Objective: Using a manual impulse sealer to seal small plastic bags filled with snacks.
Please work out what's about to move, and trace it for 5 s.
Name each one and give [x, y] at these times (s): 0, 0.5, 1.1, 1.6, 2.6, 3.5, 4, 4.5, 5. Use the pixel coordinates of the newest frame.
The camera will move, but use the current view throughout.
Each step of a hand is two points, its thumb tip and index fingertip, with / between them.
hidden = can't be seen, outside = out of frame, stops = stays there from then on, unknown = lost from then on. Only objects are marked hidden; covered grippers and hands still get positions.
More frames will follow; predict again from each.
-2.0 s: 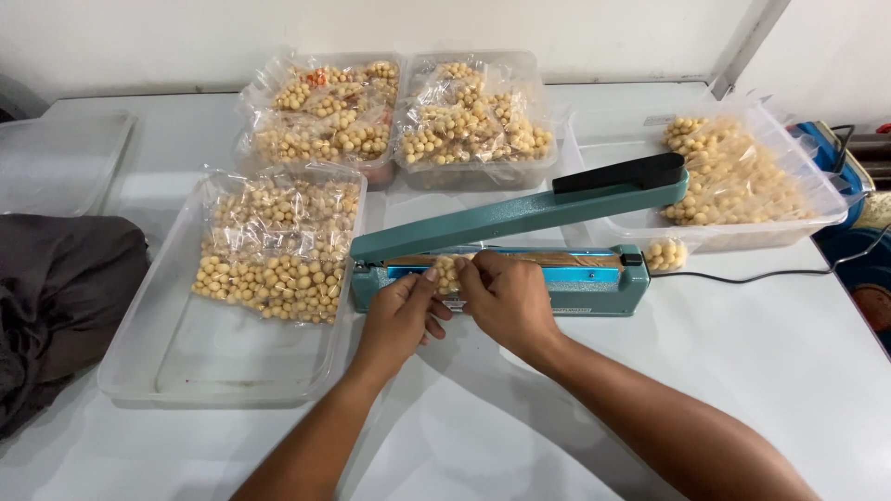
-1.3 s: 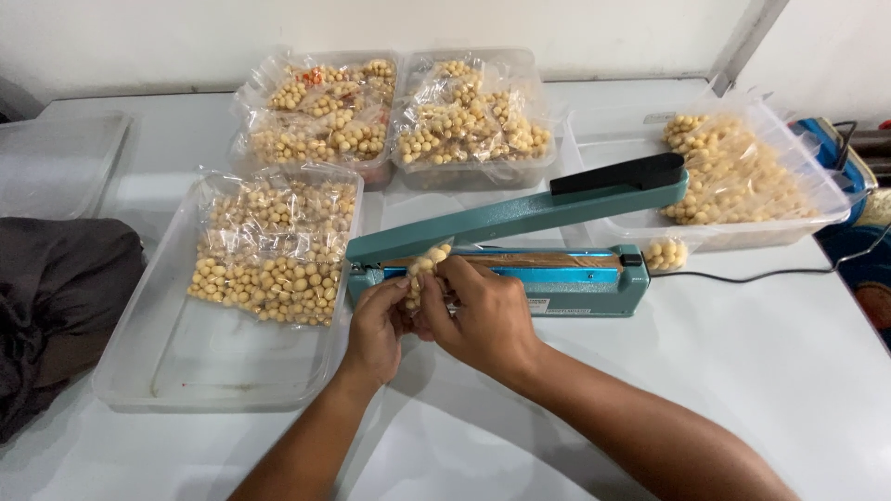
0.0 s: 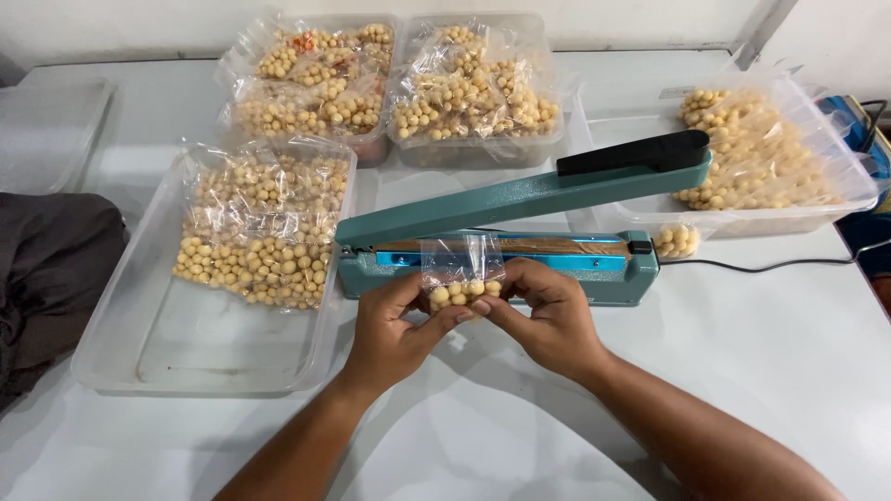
small clear bag of snack balls: [464, 284] [470, 302] [439, 274] [430, 269] [276, 205] [253, 289] [244, 321] stops
left hand: [465, 310]/[453, 289] [474, 316]/[456, 309] [434, 279]/[439, 285] [426, 278]/[436, 285] [277, 217]/[243, 215] [284, 240]/[260, 229] [521, 343]/[517, 321] [511, 350]/[506, 316] [511, 354]/[508, 317]
right hand: [480, 304]/[483, 286] [514, 265]/[507, 260] [522, 279]/[508, 243] [480, 292]/[479, 246] [510, 283]/[499, 232] [549, 310]/[539, 301] [780, 116]/[782, 110] [711, 144]/[690, 134] [804, 22]/[789, 31]

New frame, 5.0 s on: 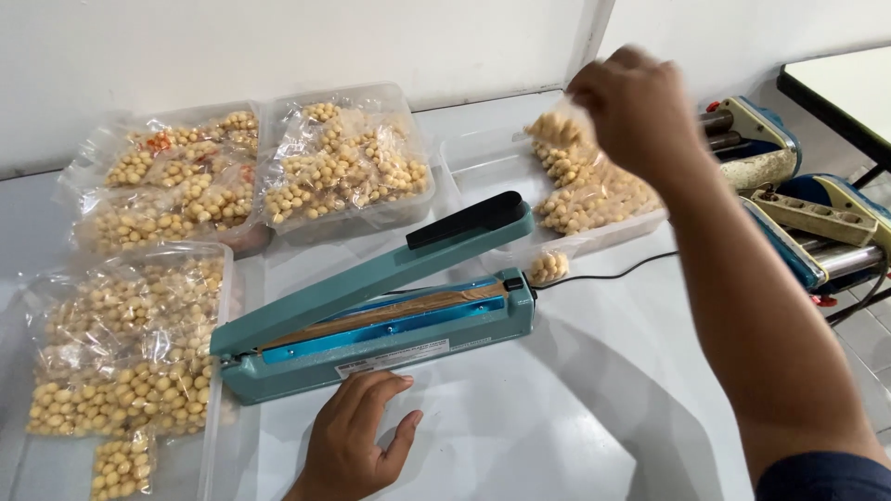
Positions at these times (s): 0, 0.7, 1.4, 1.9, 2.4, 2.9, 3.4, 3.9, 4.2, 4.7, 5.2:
small clear bag of snack balls: [560, 125] [425, 418] [383, 372] [381, 384] [383, 377] [381, 379] [385, 382] [389, 376] [383, 370] [361, 357] [344, 356]
left hand: [420, 420]/[408, 384] [434, 423]/[429, 398] [393, 394]/[377, 361] [375, 383]/[374, 371] [380, 383]/[374, 374] [364, 373]/[366, 374] [387, 416]/[375, 379] [394, 390]/[392, 390] [388, 382]/[388, 386] [362, 363]/[369, 376] [339, 358]/[354, 365]
right hand: [577, 85]/[571, 92] [400, 385]/[393, 351] [400, 401]/[395, 357] [402, 386]/[397, 363] [408, 368]/[404, 359] [407, 364]/[411, 367] [417, 362]/[419, 368] [417, 343]/[414, 354] [415, 351]/[412, 347] [410, 365]/[416, 344] [411, 392]/[412, 349]

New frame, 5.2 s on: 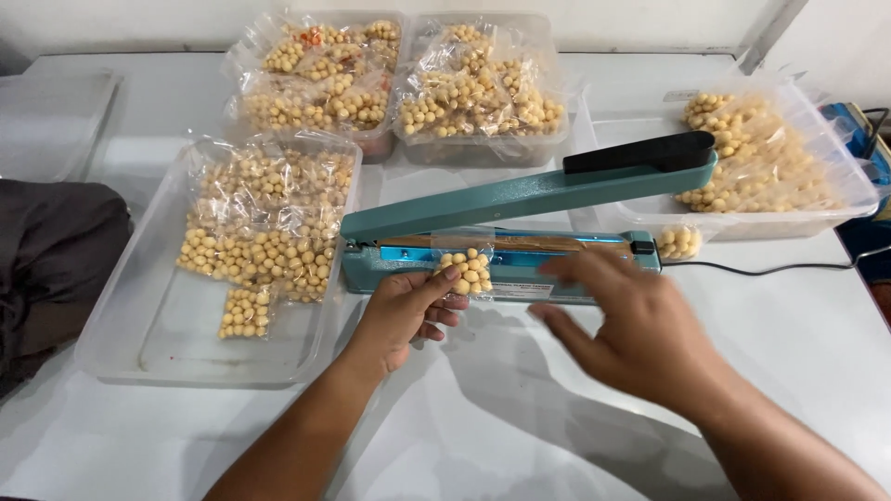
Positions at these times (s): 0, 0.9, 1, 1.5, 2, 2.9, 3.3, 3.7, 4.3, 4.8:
teal impulse sealer with lever arm: [528, 196] [521, 207] [520, 210] [521, 226] [516, 226] stops
left hand: [457, 268]/[462, 282] [452, 266]/[458, 285] [454, 266]/[458, 286] [454, 266]/[459, 281] [451, 259]/[458, 276] [429, 270]/[407, 293] [499, 303]/[461, 213] [494, 287]/[465, 215] stops
right hand: [540, 311]/[548, 272] [535, 202]/[579, 135] [539, 210]/[581, 146] [540, 237]/[580, 177] [539, 238]/[581, 176] [529, 257]/[576, 185] [528, 267]/[576, 186] [528, 263]/[577, 186] [531, 257]/[579, 172] [530, 259]/[579, 172]

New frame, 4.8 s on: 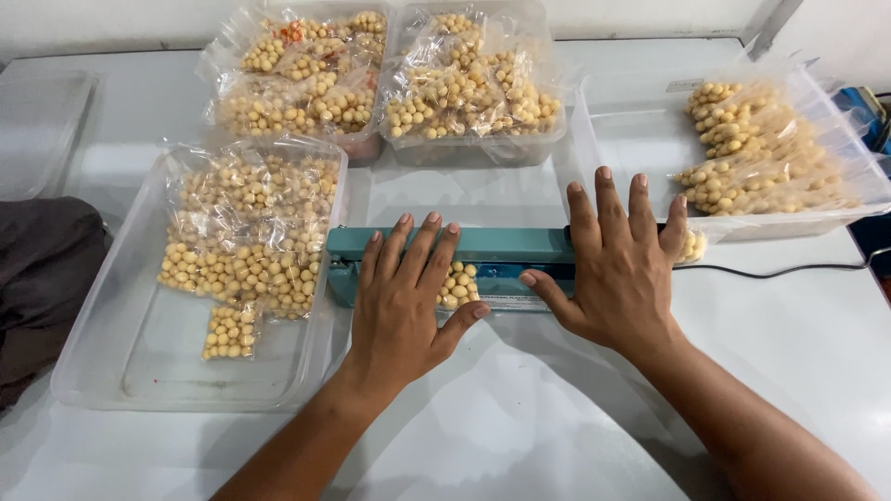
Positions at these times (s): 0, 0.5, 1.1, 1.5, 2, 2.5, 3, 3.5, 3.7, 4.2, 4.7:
teal impulse sealer with lever arm: [507, 245] [507, 244] [507, 244] [506, 243] [512, 212] stops
small clear bag of snack balls: [457, 284] [457, 284] [457, 284] [457, 284] [457, 284] [450, 279] [445, 273] [421, 273] [417, 271] [441, 280] [439, 285]
left hand: [488, 304]/[454, 230] [482, 300]/[455, 230] [487, 304]/[456, 230] [491, 326]/[442, 232] [472, 319]/[407, 232] [431, 291]/[407, 325] [421, 276]/[439, 306] [407, 280]/[436, 307] [400, 285]/[426, 311] [447, 315]/[424, 295] [431, 310]/[419, 284]
right hand: [523, 276]/[574, 183] [526, 274]/[572, 186] [525, 277]/[571, 189] [527, 269]/[576, 186] [513, 205]/[564, 131] [469, 293]/[471, 307] [459, 266]/[461, 295] [431, 265]/[440, 276] [422, 279]/[430, 282] [469, 315]/[466, 297] [470, 301]/[470, 287]

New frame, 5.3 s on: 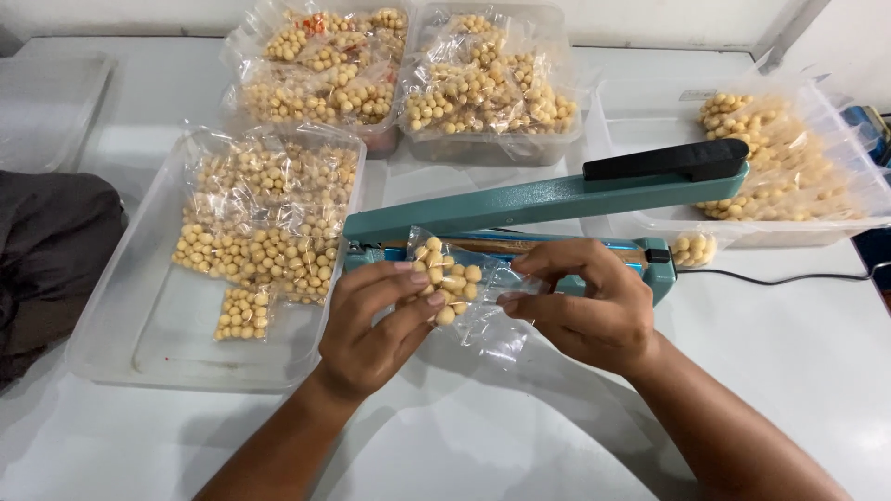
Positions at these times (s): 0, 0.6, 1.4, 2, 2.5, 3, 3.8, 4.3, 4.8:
small clear bag of snack balls: [452, 283] [473, 312] [303, 246] [299, 295] [296, 330] stops
small clear bag of snack balls: hidden hidden hidden hidden hidden hidden [830, 154] [546, 390] [506, 317]
left hand: [443, 299]/[442, 296] [456, 312]/[445, 298] [278, 236]/[275, 238] [308, 261]/[245, 238] [522, 357]/[507, 320] [507, 357]/[497, 309] [530, 373]/[519, 321] [561, 418]/[558, 380] [523, 370]/[505, 302]
right hand: [522, 285]/[505, 310] [520, 279]/[527, 269] [531, 263]/[529, 252] [560, 350]/[572, 340] [763, 169]/[782, 148] [750, 166]/[757, 173] outside [570, 338]/[580, 350] [526, 332]/[525, 312]

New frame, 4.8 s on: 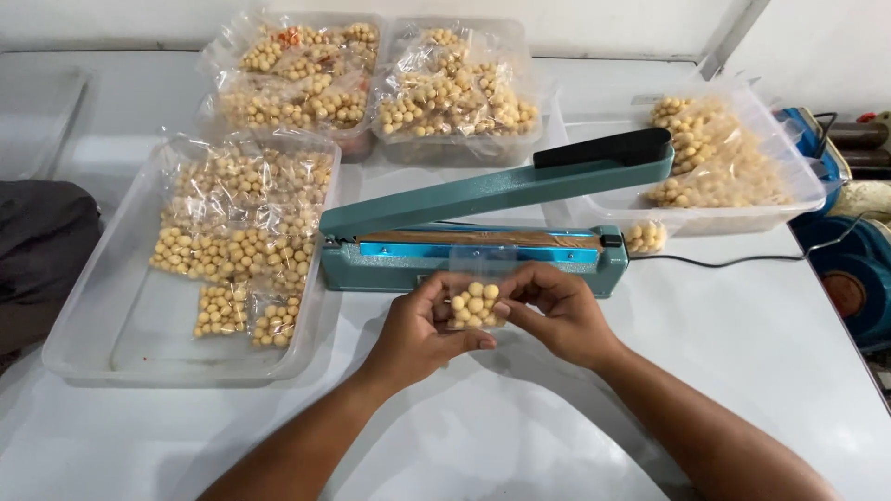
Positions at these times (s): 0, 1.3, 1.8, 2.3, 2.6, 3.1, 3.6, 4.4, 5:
small clear bag of snack balls: [476, 298] [474, 306] [487, 311] [484, 308] [487, 308] [480, 297] [477, 294] [463, 285] [465, 281]
left hand: [492, 345]/[476, 284] [490, 327]/[483, 295] [480, 319]/[475, 302] [489, 332]/[474, 307] [479, 313]/[475, 301] [459, 293]/[461, 289] [456, 285]/[460, 292] [469, 326]/[454, 291] [472, 313]/[463, 309]
right hand: [495, 310]/[493, 292] [500, 317]/[503, 303] [507, 308]/[511, 298] [509, 305]/[510, 299] [502, 309]/[505, 298] [509, 292]/[508, 290] [503, 289]/[504, 291] [493, 258]/[492, 274] [496, 252]/[495, 260]

